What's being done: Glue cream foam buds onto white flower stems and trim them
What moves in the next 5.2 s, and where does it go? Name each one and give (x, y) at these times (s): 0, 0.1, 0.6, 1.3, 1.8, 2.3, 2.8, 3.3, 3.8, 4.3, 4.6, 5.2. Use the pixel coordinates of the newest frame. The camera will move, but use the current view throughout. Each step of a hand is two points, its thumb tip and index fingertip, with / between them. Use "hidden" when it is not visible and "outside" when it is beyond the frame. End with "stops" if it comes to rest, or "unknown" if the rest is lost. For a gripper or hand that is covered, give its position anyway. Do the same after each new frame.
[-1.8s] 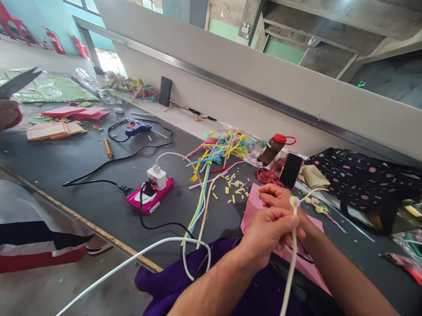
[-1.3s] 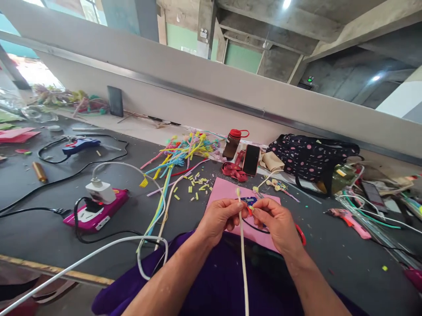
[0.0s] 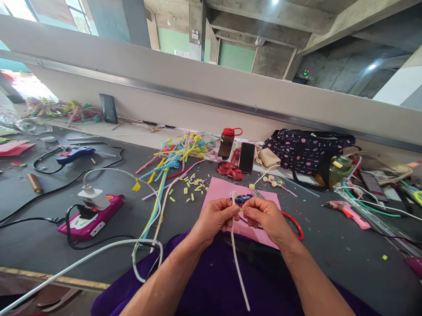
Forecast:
scissors with yellow and red handles: (291, 222) (291, 222) (291, 222) (291, 222) (291, 222) (291, 222) (291, 222) (291, 222) (291, 222) (291, 222) (291, 222) (275, 213)
right hand: (243, 209)/(245, 214) (244, 210)/(245, 215) (247, 207)/(248, 212) (244, 209)/(246, 215) (243, 209)/(243, 215) (244, 207)/(244, 214) (245, 208)/(244, 213) (246, 209)/(244, 213) (244, 208)/(242, 215) (249, 202)/(245, 205) (242, 211)/(240, 206) (277, 209)/(273, 209)

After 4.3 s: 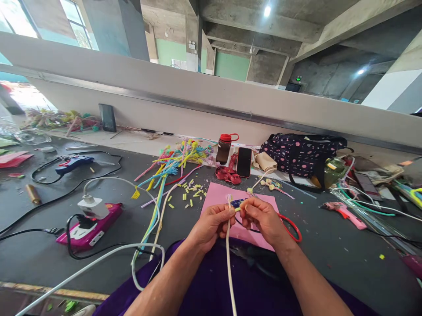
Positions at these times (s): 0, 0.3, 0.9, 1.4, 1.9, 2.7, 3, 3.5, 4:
white flower stem with lilac tip: (228, 256) (232, 255) (235, 249) (234, 252) (233, 249) (236, 257) (242, 262) (236, 273) (249, 272)
scissors with yellow and red handles: (284, 221) (284, 221) (272, 217) (273, 220) (277, 224) (258, 200) (260, 200) (267, 201) (262, 201)
small cream foam bud: (237, 210) (239, 211) (238, 206) (233, 203) (228, 200) (244, 214) (246, 215) stops
left hand: (236, 210)/(233, 219) (238, 210)/(236, 219) (236, 207)/(233, 218) (232, 204)/(230, 216) (227, 202)/(226, 211) (242, 213)/(240, 225) (243, 215)/(240, 225) (237, 226)/(231, 236) (236, 213)/(234, 219)
right hand: (247, 207)/(243, 209) (241, 215)/(239, 211) (275, 213)/(271, 213) (284, 233)/(281, 216) (281, 247)/(277, 216) (247, 208)/(244, 198) (250, 210)/(247, 199) (255, 209)/(252, 199) (251, 212)/(249, 201)

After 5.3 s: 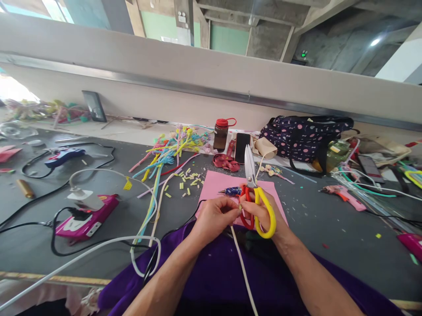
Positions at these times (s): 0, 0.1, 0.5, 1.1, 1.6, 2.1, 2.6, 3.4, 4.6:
scissors with yellow and red handles: (253, 191) (253, 192) (240, 211) (230, 213) (231, 215) (232, 213) (233, 211) (235, 210) (232, 213)
small cream foam bud: (240, 208) (240, 208) (218, 190) (213, 189) (210, 188) stops
left hand: (241, 210)/(240, 215) (241, 211)/(240, 215) (220, 194)/(219, 197) (214, 194)/(213, 196) (213, 192)/(210, 194) (214, 192)/(212, 194) (214, 192)/(213, 196) (215, 192)/(215, 197) (211, 192)/(210, 196)
right hand: (242, 204)/(242, 193) (241, 204)/(242, 193) (230, 225)/(235, 190) (227, 223)/(229, 195) (226, 225)/(226, 198) (228, 221)/(230, 195) (230, 220)/(231, 193) (234, 217)/(232, 193) (228, 222)/(231, 195)

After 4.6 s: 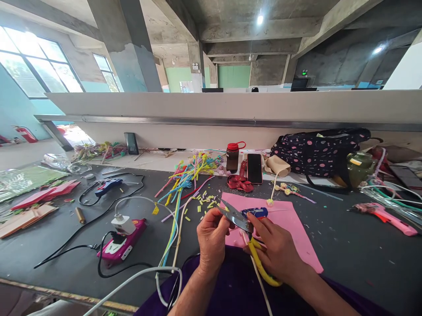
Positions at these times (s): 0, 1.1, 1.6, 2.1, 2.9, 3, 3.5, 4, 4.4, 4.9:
scissors with yellow and red handles: (251, 235) (253, 234) (254, 236) (254, 235) (254, 236) (255, 236) (254, 237) (255, 241) (266, 225) (273, 219)
small cream foam bud: (226, 210) (229, 209) (229, 211) (229, 211) (230, 211) (230, 212) (230, 212) (230, 211) (240, 218) (261, 238)
left hand: (229, 214)/(228, 218) (231, 214)/(230, 216) (231, 216)/(231, 218) (232, 214)/(230, 218) (232, 216)/(231, 218) (232, 216)/(231, 217) (231, 216)/(231, 218) (232, 215)/(230, 217) (244, 221)/(241, 224) (264, 244)/(262, 247)
right hand: (248, 245)/(248, 216) (252, 243)/(250, 217) (250, 248)/(250, 217) (251, 246)/(250, 217) (252, 249)/(250, 219) (251, 249)/(249, 218) (250, 249)/(249, 219) (252, 253)/(241, 227) (256, 239)/(254, 215) (266, 238)/(259, 215)

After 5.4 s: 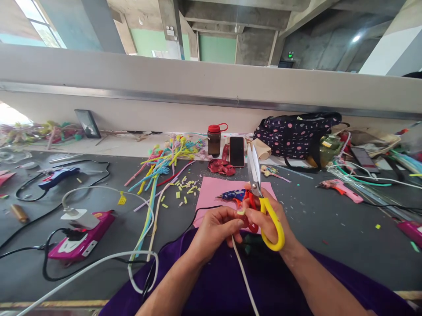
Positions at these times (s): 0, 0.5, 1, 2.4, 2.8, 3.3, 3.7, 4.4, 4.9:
scissors with yellow and red handles: (260, 197) (253, 203) (254, 206) (232, 219) (233, 215) (238, 213) stops
small cream foam bud: (241, 212) (239, 219) (239, 225) (203, 200) (203, 200) (205, 201) stops
left hand: (245, 221)/(244, 220) (239, 215)/(240, 225) (239, 223)/(243, 232) (207, 201)/(207, 208) (206, 201)/(209, 207) (209, 204)/(209, 211) (210, 205)/(210, 213) (210, 203)/(210, 209) (207, 204)/(206, 211)
right hand: (246, 211)/(244, 190) (244, 218)/(239, 195) (245, 223)/(239, 197) (237, 225)/(230, 201) (237, 221)/(232, 199) (240, 219)/(233, 199) (242, 217)/(234, 199) (241, 219)/(233, 200) (237, 223)/(233, 199)

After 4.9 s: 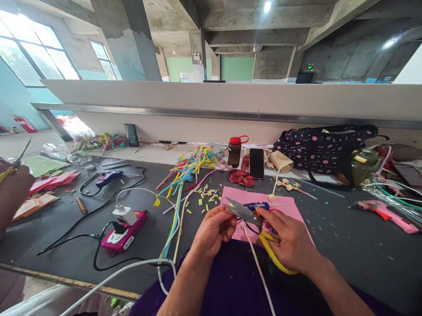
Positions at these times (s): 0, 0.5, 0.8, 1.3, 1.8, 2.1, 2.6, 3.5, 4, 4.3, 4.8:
scissors with yellow and red handles: (261, 226) (261, 227) (262, 230) (262, 229) (262, 230) (263, 230) (264, 231) (261, 232) (262, 234) stops
small cream foam bud: (234, 208) (234, 209) (234, 210) (235, 209) (234, 211) (236, 213) (237, 215) (231, 214) (232, 215) (231, 216) (230, 218)
left hand: (233, 212)/(232, 218) (236, 215)/(236, 218) (237, 216)/(234, 221) (238, 215)/(237, 220) (238, 217)/(235, 221) (239, 220)/(235, 225) (241, 223)/(236, 228) (234, 221)/(233, 222) (232, 225)/(234, 224) (230, 225)/(232, 227) (231, 226)/(231, 230)
right hand: (262, 235)/(257, 210) (261, 237)/(257, 210) (260, 242)/(255, 213) (260, 241)/(257, 212) (262, 241)/(256, 213) (263, 242)/(255, 214) (263, 242)/(257, 214) (259, 246)/(254, 216) stops

